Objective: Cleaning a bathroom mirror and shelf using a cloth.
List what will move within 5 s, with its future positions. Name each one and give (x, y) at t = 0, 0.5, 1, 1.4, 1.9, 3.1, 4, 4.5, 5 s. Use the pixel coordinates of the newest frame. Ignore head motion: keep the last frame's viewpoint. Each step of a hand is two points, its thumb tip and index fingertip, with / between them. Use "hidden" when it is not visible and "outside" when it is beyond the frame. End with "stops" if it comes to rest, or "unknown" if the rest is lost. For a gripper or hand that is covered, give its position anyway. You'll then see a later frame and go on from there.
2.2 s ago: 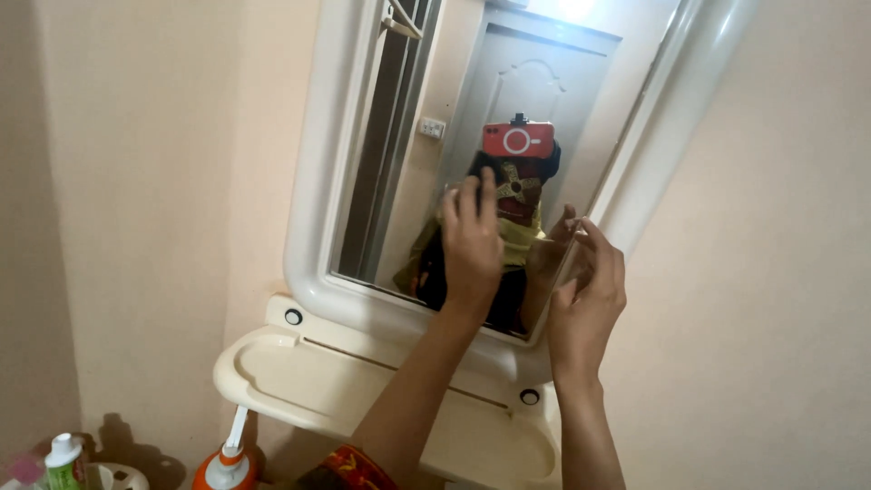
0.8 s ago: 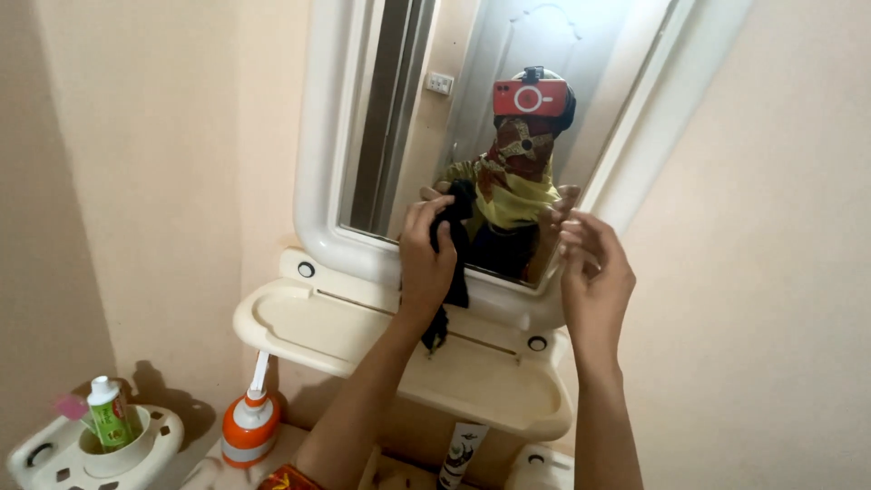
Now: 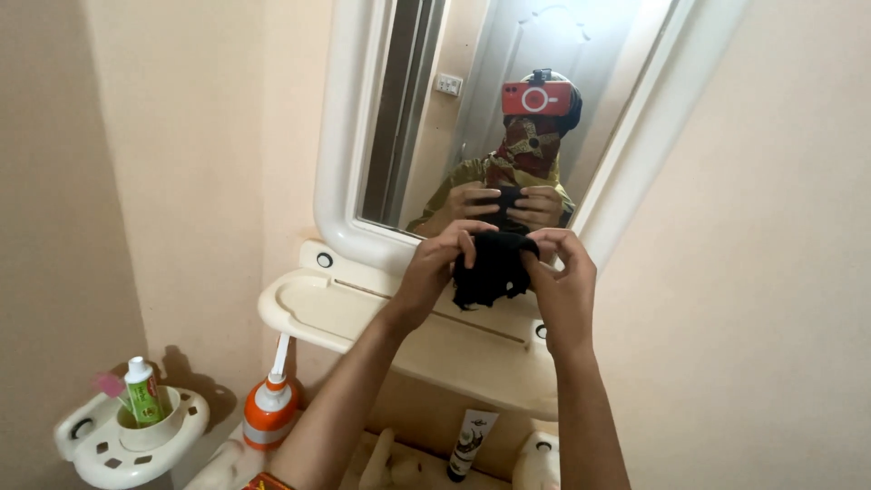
black cleaning cloth: (491, 267) (491, 264) (531, 233) (551, 238) (576, 135) (540, 236) (491, 236) (472, 259) (370, 210)
left hand: (463, 241)/(461, 268) (488, 253)/(480, 225) (506, 246)/(531, 196) (569, 282)/(565, 224) (563, 174)/(582, 123) (519, 250)/(547, 220) (484, 270)/(494, 231) (455, 285)/(482, 267) (365, 236)/(381, 195)
right hand: (525, 250)/(530, 237) (527, 254)/(520, 243) (564, 252)/(562, 227) (586, 262)/(587, 226) (584, 262)/(601, 219) (586, 263)/(596, 217) (578, 264)/(595, 218) (574, 262)/(603, 214) (489, 236)/(526, 192)

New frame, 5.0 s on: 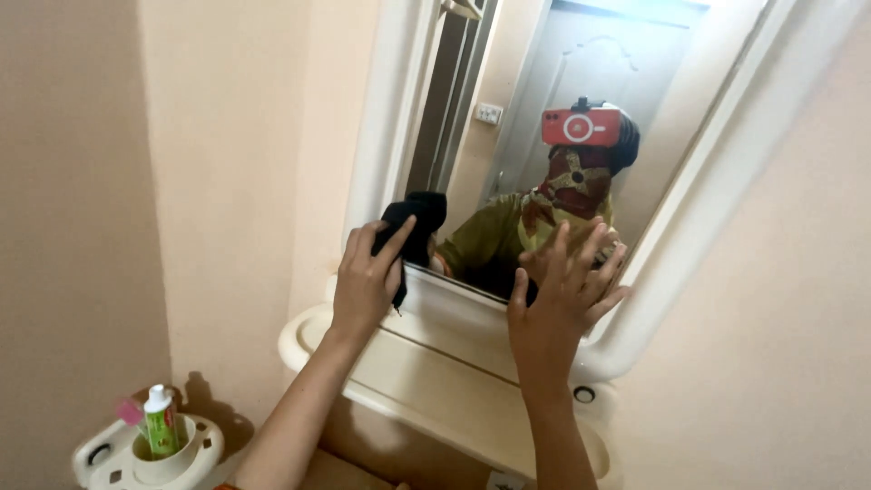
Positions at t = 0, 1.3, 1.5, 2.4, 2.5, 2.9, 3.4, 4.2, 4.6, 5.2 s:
black cleaning cloth: (401, 234) (649, 42) outside outside outside (569, 83) (531, 133) (590, 201) (412, 166) (535, 184)
left hand: (395, 260)/(414, 220) (608, 77)/(672, 28) outside (445, 16)/outside (432, 34)/outside (540, 148)/(578, 70) (501, 167)/(544, 125) (578, 225)/(608, 190) (417, 200)/(430, 153) (525, 225)/(541, 176)
right hand: (524, 268)/(567, 224) (628, 217)/(670, 163) (632, 212)/(666, 155) (630, 232)/(670, 162) (629, 227)/(669, 165) (634, 231)/(674, 174) (642, 243)/(676, 180) (645, 244)/(674, 179) (648, 243)/(675, 182) (635, 232)/(661, 184)

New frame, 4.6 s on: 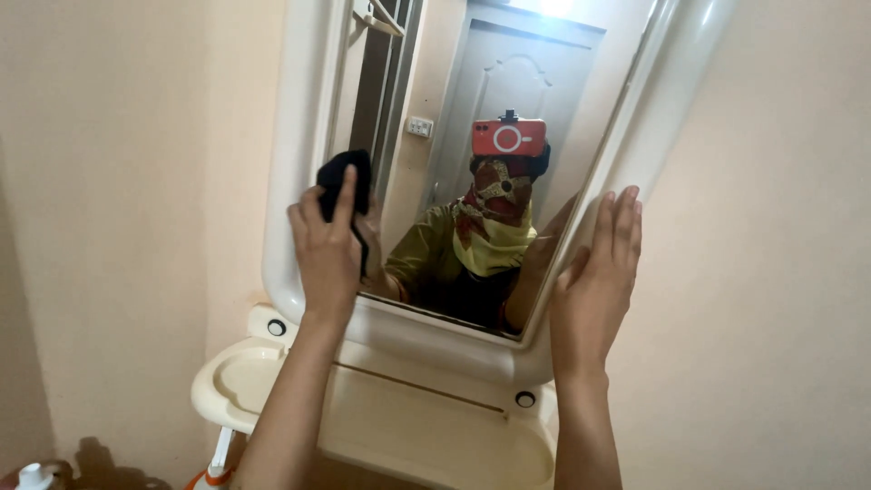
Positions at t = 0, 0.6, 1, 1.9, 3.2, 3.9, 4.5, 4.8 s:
black cleaning cloth: (343, 186) (476, 201) (503, 259) (359, 333) outside outside (442, 476) (472, 466)
left hand: (352, 224)/(363, 172) (469, 244)/(482, 192) (484, 282)/(518, 255) (349, 349)/(371, 308) (209, 484)/outside outside/(332, 482) (432, 446)/(430, 435) (481, 440)/(476, 413)
right hand: (593, 256)/(612, 194) (579, 245)/(600, 196) (585, 249)/(611, 197) (525, 357)/(541, 328) outside outside/(426, 488) (449, 480)/(461, 443) outside/(498, 450)

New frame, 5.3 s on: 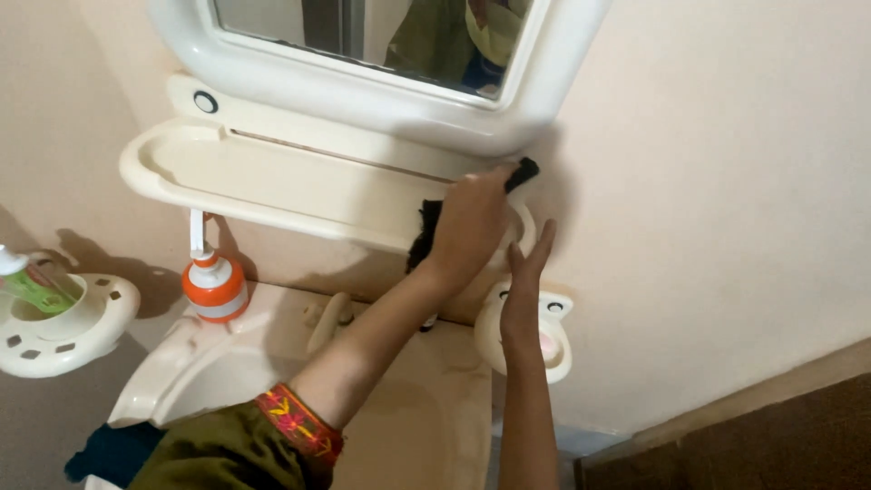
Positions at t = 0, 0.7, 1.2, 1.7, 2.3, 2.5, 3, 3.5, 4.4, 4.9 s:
black cleaning cloth: (438, 220) (457, 233) (465, 239) (461, 230) (307, 196) (244, 186) (440, 231) (380, 198) (320, 195) (384, 217)
left hand: (500, 200)/(518, 174) (532, 241)/(544, 237) (514, 270)/(510, 262) (497, 263)/(522, 251) (344, 211)/(345, 210) (281, 181)/(280, 190) (506, 237)/(520, 233) (414, 212)/(422, 192) (349, 201)/(348, 180) (415, 232)/(417, 214)
right hand: (531, 249)/(550, 223) (583, 257)/(555, 214) (563, 251)/(573, 227) (537, 248)/(551, 222) (552, 248)/(560, 226) (549, 252)/(559, 226) (543, 249)/(557, 222) (551, 248)/(559, 223) (531, 245)/(547, 223) (498, 240)/(513, 218)

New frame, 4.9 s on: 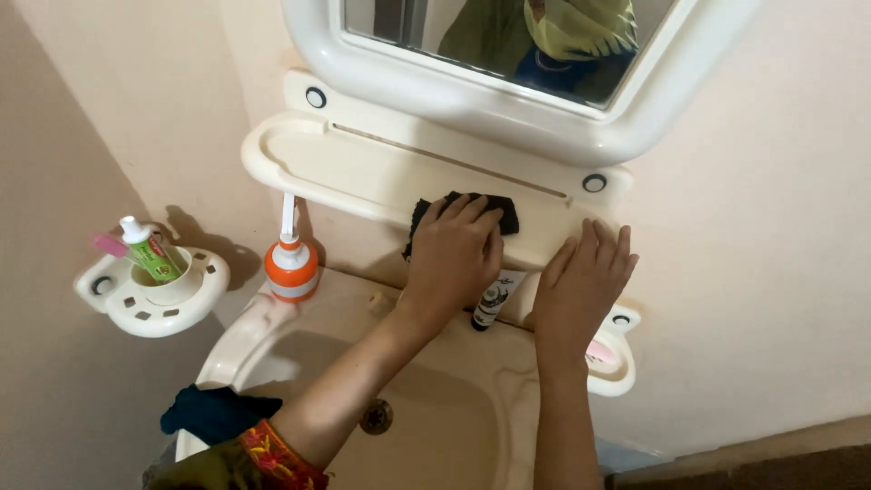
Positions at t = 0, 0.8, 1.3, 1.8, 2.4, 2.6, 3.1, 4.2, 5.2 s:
black cleaning cloth: (465, 214) (334, 169) (483, 226) (375, 199) (388, 237) (396, 267) (364, 261) (324, 152) (259, 121)
left hand: (495, 229)/(495, 213) (344, 182)/(341, 169) (517, 246)/(513, 233) (391, 208)/(383, 201) (351, 206)/(385, 204) (383, 265)/(381, 216) (347, 249)/(327, 235) (264, 232)/(270, 225) (259, 227)/(259, 209)
right hand: (572, 243)/(587, 222) (577, 246)/(585, 225) (580, 245)/(586, 226) (524, 244)/(528, 220) (406, 226)/(417, 203) (432, 220)/(434, 205) (375, 264)/(392, 213) (315, 171)/(338, 142) (264, 132)/(259, 96)

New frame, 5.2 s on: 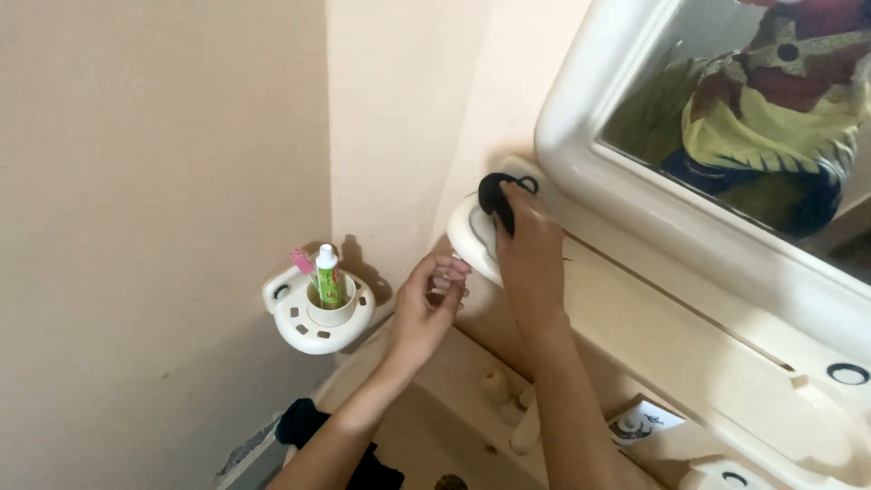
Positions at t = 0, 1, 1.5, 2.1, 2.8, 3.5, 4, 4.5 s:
black cleaning cloth: (498, 199) (556, 246) (492, 229) (502, 261) (561, 290) (796, 443) (618, 317) (482, 393)
left hand: (455, 285)/(461, 269) (433, 234)/(448, 220) (441, 237)/(443, 219) (443, 240)/(439, 219) (462, 298)/(465, 285) (580, 404)/(584, 405) (510, 395)/(519, 391) (442, 387)/(463, 359)
right hand: (500, 209)/(506, 178) (563, 267)/(557, 231) (497, 260)/(480, 228) (486, 277)/(486, 264) (549, 330)/(550, 296) (779, 457)/(776, 417) (618, 321)/(628, 299) (494, 393)/(478, 373)

